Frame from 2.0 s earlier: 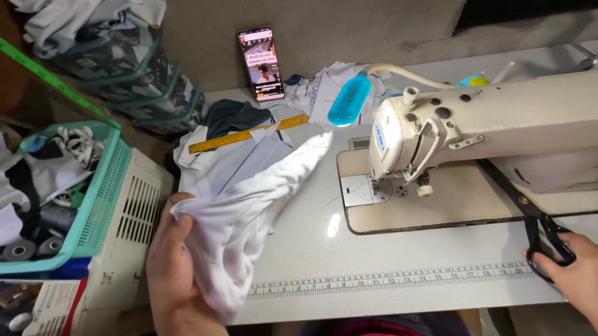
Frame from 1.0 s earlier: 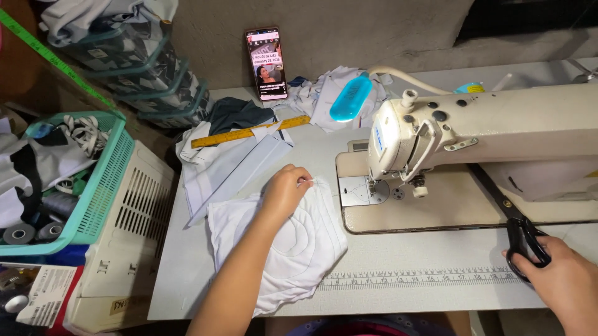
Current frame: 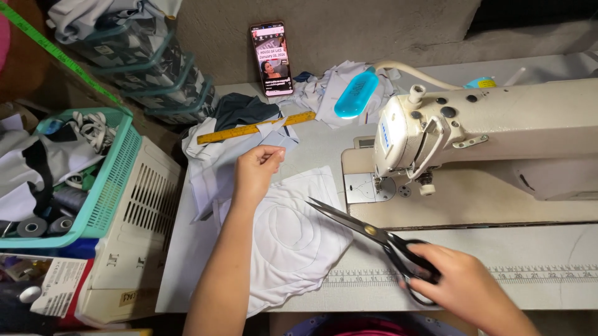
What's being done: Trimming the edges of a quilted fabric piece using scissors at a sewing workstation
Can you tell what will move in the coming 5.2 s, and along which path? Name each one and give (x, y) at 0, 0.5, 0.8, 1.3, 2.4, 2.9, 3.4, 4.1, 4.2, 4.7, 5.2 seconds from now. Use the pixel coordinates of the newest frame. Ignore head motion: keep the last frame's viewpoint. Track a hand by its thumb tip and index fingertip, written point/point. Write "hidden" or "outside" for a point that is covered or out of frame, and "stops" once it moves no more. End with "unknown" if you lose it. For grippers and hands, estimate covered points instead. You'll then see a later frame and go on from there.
white quilted fabric square: (288, 233) (288, 233) (288, 233) (288, 233) (288, 233) (288, 233) (288, 233) (288, 233) (288, 233) (294, 216) (308, 250)
black tailor's scissors: (381, 237) (349, 217) (348, 217) (346, 214) (385, 226) (378, 226) (385, 225) (413, 244) (415, 247) (419, 247) (431, 255)
left hand: (281, 154)/(284, 152) (285, 178)/(278, 186) (281, 177)/(278, 187) (284, 177)/(282, 184) (307, 188)/(315, 182) (311, 184)/(312, 183) (277, 175)/(285, 157) (260, 163)/(267, 163) (253, 158)/(260, 142) (277, 190)/(271, 182) (315, 297)/(307, 297)
right hand: (410, 283)/(411, 251) (375, 256)/(375, 231) (374, 256)/(377, 233) (372, 254)/(376, 233) (409, 271)/(411, 248) (401, 269)/(403, 244) (407, 269)/(410, 249) (438, 291)/(432, 273) (444, 294)/(439, 271) (446, 296)/(438, 274) (460, 308)/(451, 282)

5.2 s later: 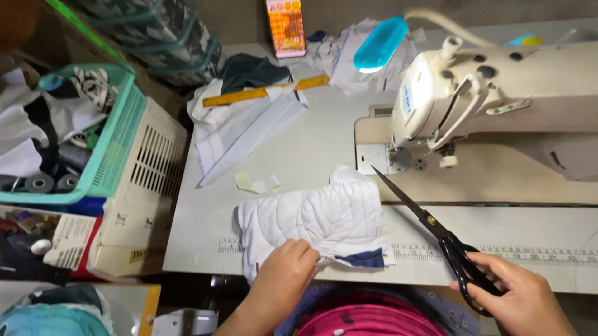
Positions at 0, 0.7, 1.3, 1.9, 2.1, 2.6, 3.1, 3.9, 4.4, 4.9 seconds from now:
white quilted fabric square: (313, 221) (313, 224) (311, 221) (311, 225) (313, 228) (309, 230) (309, 230) (309, 230) (313, 231) (284, 194)
black tailor's scissors: (441, 233) (443, 290) (419, 284) (441, 281) (455, 275) (445, 274) (445, 275) (447, 271) (515, 248) (590, 222)
left hand: (318, 268)/(310, 268) (322, 255)/(323, 256) (324, 252)/(323, 251) (312, 253)/(312, 251) (322, 280)/(324, 262) outside (317, 279)/(317, 262) outside/(263, 318) (277, 248)/(287, 236) (315, 240)/(318, 227)
right hand: (467, 288)/(460, 261) outside/(478, 301) (467, 331)/(453, 289) (494, 322)/(481, 289) (509, 324)/(494, 282) (494, 316)/(480, 281) (491, 322)/(480, 284) (478, 316)/(475, 311) unknown

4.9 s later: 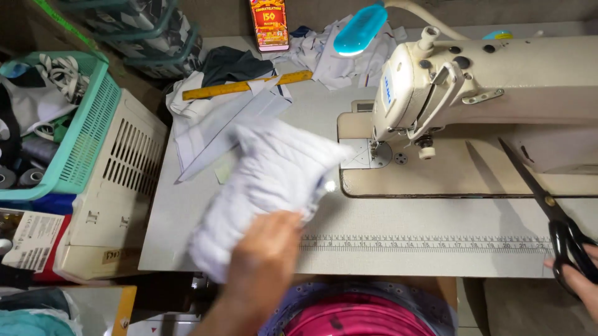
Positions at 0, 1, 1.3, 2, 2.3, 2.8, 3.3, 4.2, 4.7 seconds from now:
white quilted fabric square: (266, 187) (306, 225) (306, 225) (306, 225) (294, 228) (300, 226) (289, 224) (287, 228) (287, 230)
black tailor's scissors: (555, 213) (488, 167) stops
small pale green fabric scrap: (223, 172) (248, 184) (258, 174) (337, 100) (365, 73) stops
left hand: (297, 232)/(301, 219) (238, 191)/(244, 182) (250, 197)/(254, 188) (325, 141)/(335, 126) (348, 224)/(351, 191) (292, 204)/(287, 167) (311, 233)/(311, 193) (312, 237)/(302, 198) (333, 248)/(328, 212)
right hand: (543, 257)/(558, 243) (486, 207)/(507, 187) (489, 218)/(502, 193) (408, 278)/(403, 255) (349, 259)/(350, 216) (361, 244)/(362, 210) (357, 248)/(348, 221) (364, 242)/(356, 224) (365, 251)/(342, 246)

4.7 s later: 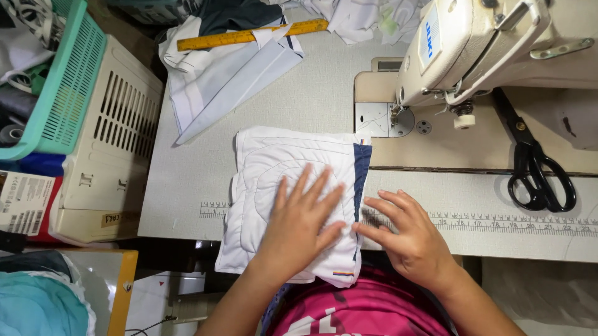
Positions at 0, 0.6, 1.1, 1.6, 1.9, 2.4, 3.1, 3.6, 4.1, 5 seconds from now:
white quilted fabric square: (297, 203) (294, 200) (292, 197) (298, 212) (306, 213) (329, 227) (357, 220) (351, 197) (353, 185) (355, 177)
left hand: (346, 223)/(342, 185) (331, 212)/(344, 186) (319, 202)/(325, 171) (336, 138)/(348, 124) (358, 125)/(366, 122) (329, 121)/(350, 93) (390, 195)/(391, 154) (377, 183)/(382, 139) (383, 165)/(383, 125) (388, 157)/(386, 118)
right hand: (381, 228)/(356, 222) (390, 221)/(365, 218) (391, 220)/(378, 210) (352, 239)/(353, 214) (359, 244)/(352, 227) (390, 257)/(383, 238) (416, 169)/(407, 146) (409, 163)/(403, 140) (410, 147)/(408, 125) (439, 170)/(432, 156)

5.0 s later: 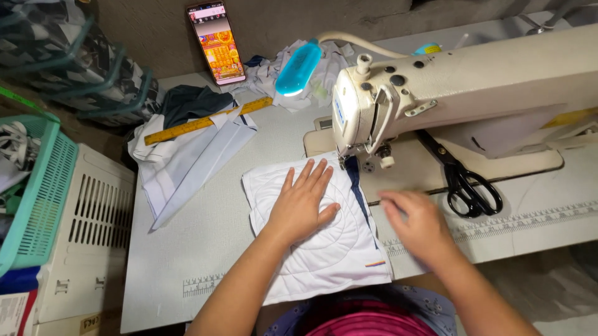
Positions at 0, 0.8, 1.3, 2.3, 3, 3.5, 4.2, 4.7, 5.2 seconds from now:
white quilted fabric square: (313, 227) (306, 229) (308, 228) (307, 223) (306, 226) (306, 226) (308, 226) (307, 223) (305, 209)
left hand: (339, 203)/(331, 170) (328, 205)/(328, 177) (327, 205)/(326, 175) (327, 204)/(325, 175) (313, 255)/(295, 207) (312, 267)/(288, 212) (317, 245)/(299, 198) (316, 244)/(299, 197) (311, 231)/(294, 186)
right hand: (384, 204)/(376, 193) (367, 264)/(366, 236) (369, 266)/(365, 239) (369, 266)/(362, 242) (374, 280)/(358, 251) (371, 297)/(359, 261) (378, 290)/(377, 275) (378, 285)/(374, 278) (373, 271)/(373, 264)

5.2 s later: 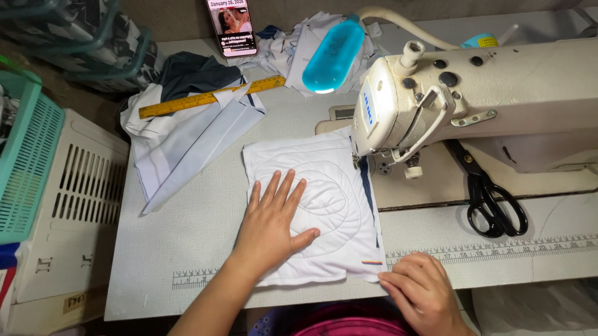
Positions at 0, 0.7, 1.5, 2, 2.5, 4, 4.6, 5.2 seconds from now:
white quilted fabric square: (313, 207) (305, 166) (310, 207) (318, 208) (309, 200) (305, 201) (305, 196) (306, 195)
left hand: (317, 231)/(304, 180) (310, 186)/(294, 140) (329, 278)/(317, 230) (330, 284)/(322, 246) (306, 250)/(306, 207) (324, 192)/(315, 150) (297, 181)/(285, 149) (285, 177)/(269, 140)
right hand: (382, 283)/(382, 275) (374, 225)/(375, 223) (422, 200)/(423, 197) (427, 230)/(421, 221) (390, 237)/(385, 214) (368, 258)/(375, 229) (377, 253)/(372, 233) (378, 252)/(374, 230)

